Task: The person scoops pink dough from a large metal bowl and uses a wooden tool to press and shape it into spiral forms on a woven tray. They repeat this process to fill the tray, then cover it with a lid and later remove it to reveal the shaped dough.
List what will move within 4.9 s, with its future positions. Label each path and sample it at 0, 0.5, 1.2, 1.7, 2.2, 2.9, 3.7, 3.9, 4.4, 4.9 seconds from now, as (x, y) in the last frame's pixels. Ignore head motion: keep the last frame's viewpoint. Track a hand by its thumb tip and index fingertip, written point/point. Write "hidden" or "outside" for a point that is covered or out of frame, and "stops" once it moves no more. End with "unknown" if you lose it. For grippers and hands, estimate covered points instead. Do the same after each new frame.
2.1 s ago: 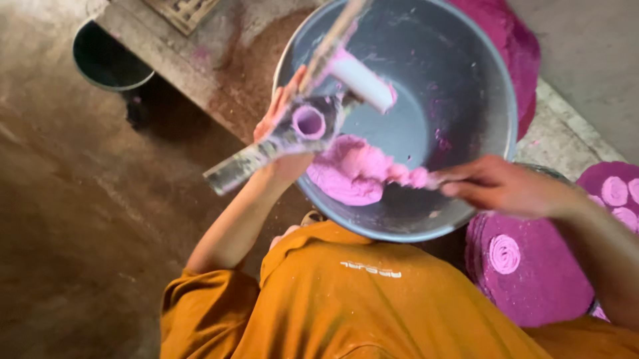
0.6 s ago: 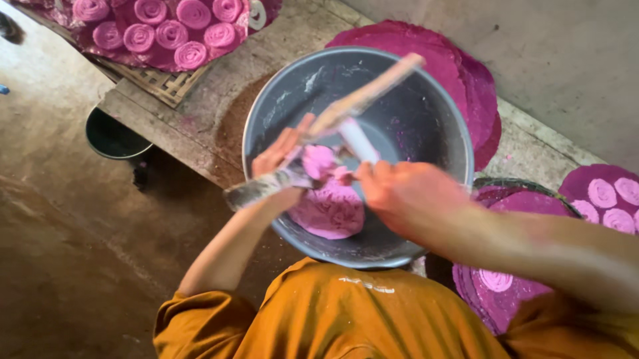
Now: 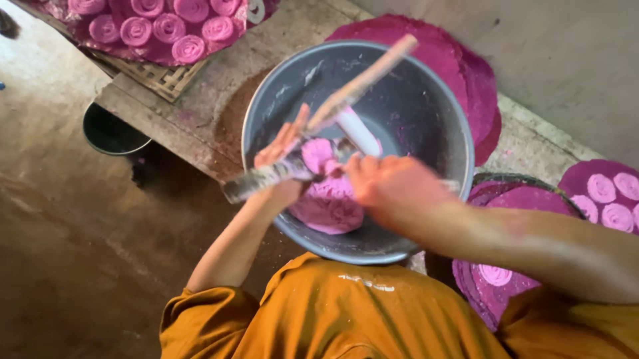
wooden dough press with brass nozzle: (313, 150) (275, 102) (311, 121) (536, 288) outside outside (615, 295) (585, 282) (605, 287) (600, 282)
dough-covered knife: (337, 170) (322, 165) (335, 198) stops
round woven tray with magenta mesh liner: (524, 209) (524, 209) (524, 209) (524, 209) (524, 209) (529, 262) (588, 267) stops
left hand: (315, 144)/(313, 111) (289, 106)/(272, 85) (314, 159)/(315, 133) (506, 301)/(501, 272) outside (451, 226)/(447, 211) (583, 202)/(601, 218) (546, 195)/(562, 211) (550, 194)/(575, 213) (550, 186)/(577, 207)
right hand: (369, 183)/(361, 158) (349, 186)/(340, 162) (354, 193)/(346, 165) outside outside outside outside/(593, 332) (612, 319)/(575, 337) (638, 326)/(595, 337) (635, 323)/(592, 337)

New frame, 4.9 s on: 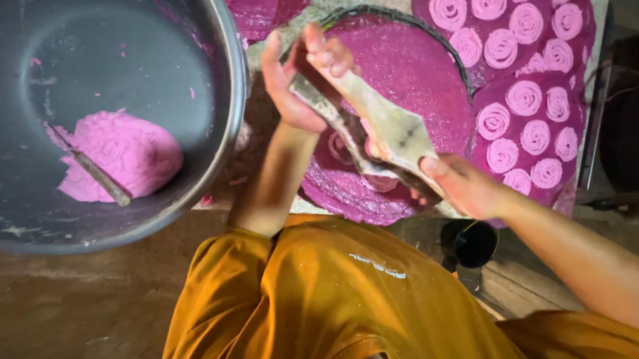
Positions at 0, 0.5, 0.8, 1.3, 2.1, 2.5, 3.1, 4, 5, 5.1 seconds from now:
wooden dough press with brass nozzle: (379, 135) (369, 128) (400, 113) (402, 136) (448, 116) (468, 141) (499, 167) (423, 129) (470, 140) (438, 134)
left hand: (270, 35)/(309, 54) (246, 17)/(292, 41) (295, 1)/(335, 21) (302, 30)/(338, 50) (375, 126)/(376, 95) (341, 107)/(348, 94) (318, 119)/(329, 114) (319, 128)/(303, 90) (299, 130)/(277, 88) (309, 111)/(275, 66)
right hand: (429, 160)/(410, 183) (415, 155)/(400, 183) (442, 135)/(427, 165) (447, 159)/(431, 190) (480, 156)/(446, 151) (485, 196)/(440, 168) (508, 215)/(459, 181) (452, 174)/(416, 162) (498, 182)/(444, 164) (464, 163)/(424, 160)

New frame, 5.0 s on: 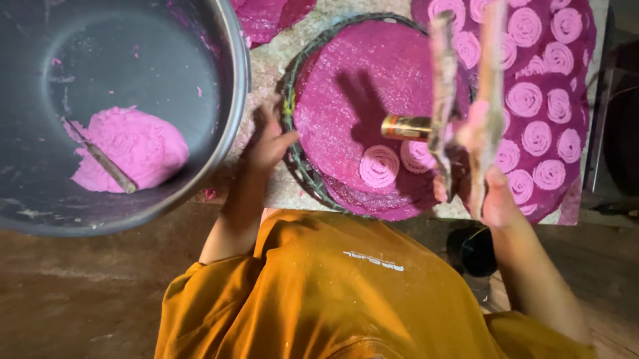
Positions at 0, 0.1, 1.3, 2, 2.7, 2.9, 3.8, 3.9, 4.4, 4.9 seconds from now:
wooden dough press with brass nozzle: (464, 132) (434, 129) (385, 114) (367, 105) (363, 117) (381, 127) (423, 74) (433, 77) (475, 148) (499, 161)
left hand: (301, 133)/(278, 94) (310, 112)/(277, 69) (283, 35)/(326, 58) (259, 10)/(309, 39) (259, 27)/(303, 53) (281, 44)/(321, 68) (350, 100)/(346, 71) (337, 102)/(330, 76) (322, 150)/(324, 122) (316, 158)/(319, 115)
right hand: (494, 168)/(441, 158) (460, 154)/(422, 156) (424, 136)/(421, 158) (407, 129)/(404, 152) (406, 138)/(403, 166) (421, 141)/(420, 171) (449, 110)/(429, 122) (462, 121)/(433, 123) (487, 195)/(451, 175) (506, 210)/(472, 179)

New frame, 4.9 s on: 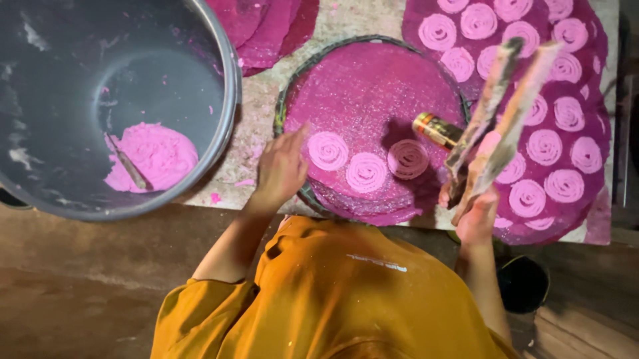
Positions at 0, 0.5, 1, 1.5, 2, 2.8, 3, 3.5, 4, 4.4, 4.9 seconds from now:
wooden dough press with brass nozzle: (484, 152) (271, 290) (67, 288) outside outside outside outside outside outside outside outside
dough-covered knife: (129, 166) (129, 166) (129, 166) (129, 166) (122, 121) (101, 163) (41, 122) outside outside outside (21, 148)
left hand: (304, 155)/(304, 113) (287, 259)/(318, 239) (50, 269)/(64, 236) outside outside outside outside outside outside outside outside
right hand: (491, 201)/(461, 172) (323, 254)/(304, 227) (102, 307)/(121, 274) outside (86, 125)/(76, 128) outside/(17, 178) outside outside outside outside outside

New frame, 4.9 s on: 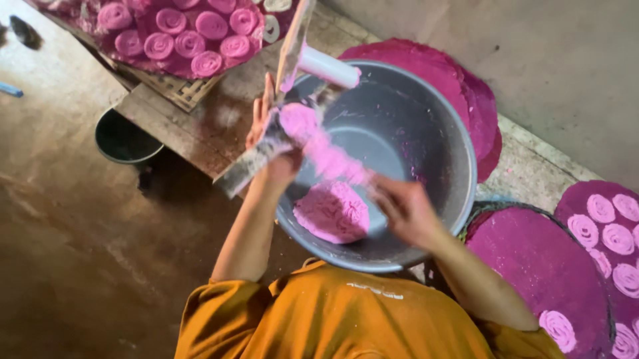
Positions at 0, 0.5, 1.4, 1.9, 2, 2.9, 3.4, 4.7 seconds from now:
wooden dough press with brass nozzle: (290, 110) (272, 98) outside outside outside outside outside outside
dough-covered knife: (359, 176) (351, 194) (377, 200) stops
round woven tray with magenta mesh liner: (539, 281) (539, 281) (539, 281) (539, 281) (539, 281) (581, 290) (562, 287) (628, 300)
left hand: (318, 120)/(290, 84) (292, 117)/(264, 85) outside outside (603, 333)/(612, 301) (514, 291)/(489, 246) (504, 275)/(494, 248) (635, 264)/outside
right hand: (370, 193)/(363, 172) (365, 209)/(355, 191) outside outside outside outside/(635, 335) outside/(633, 354) outside

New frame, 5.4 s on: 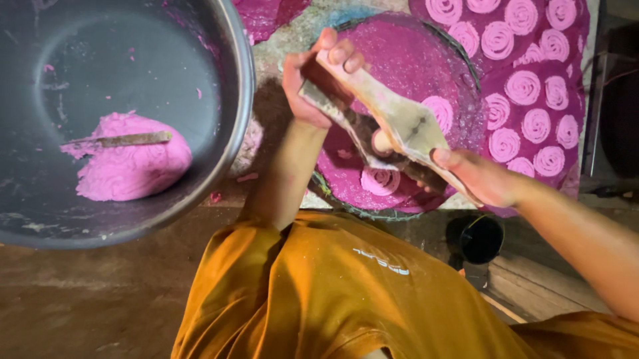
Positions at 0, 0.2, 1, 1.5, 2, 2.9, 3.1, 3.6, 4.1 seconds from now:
wooden dough press with brass nozzle: (394, 135) (385, 133) (413, 127) (411, 131) (407, 96) (405, 80) (451, 111) (500, 158) (502, 161)
left hand: (303, 50)/(323, 47) (288, 40)/(312, 41) (320, 35)/(345, 33) (321, 33)/(347, 34) outside (311, 136)/(309, 119) (336, 170)/(338, 149) (351, 175)/(351, 167) (350, 173)/(348, 169)
right hand: (437, 153)/(414, 175) (433, 155)/(411, 181) (457, 149)/(429, 170) (459, 150)/(430, 176) (455, 130)/(423, 142) (458, 131)/(404, 115) (491, 165)/(427, 127) (517, 215)/(466, 176) (515, 219)/(472, 180)

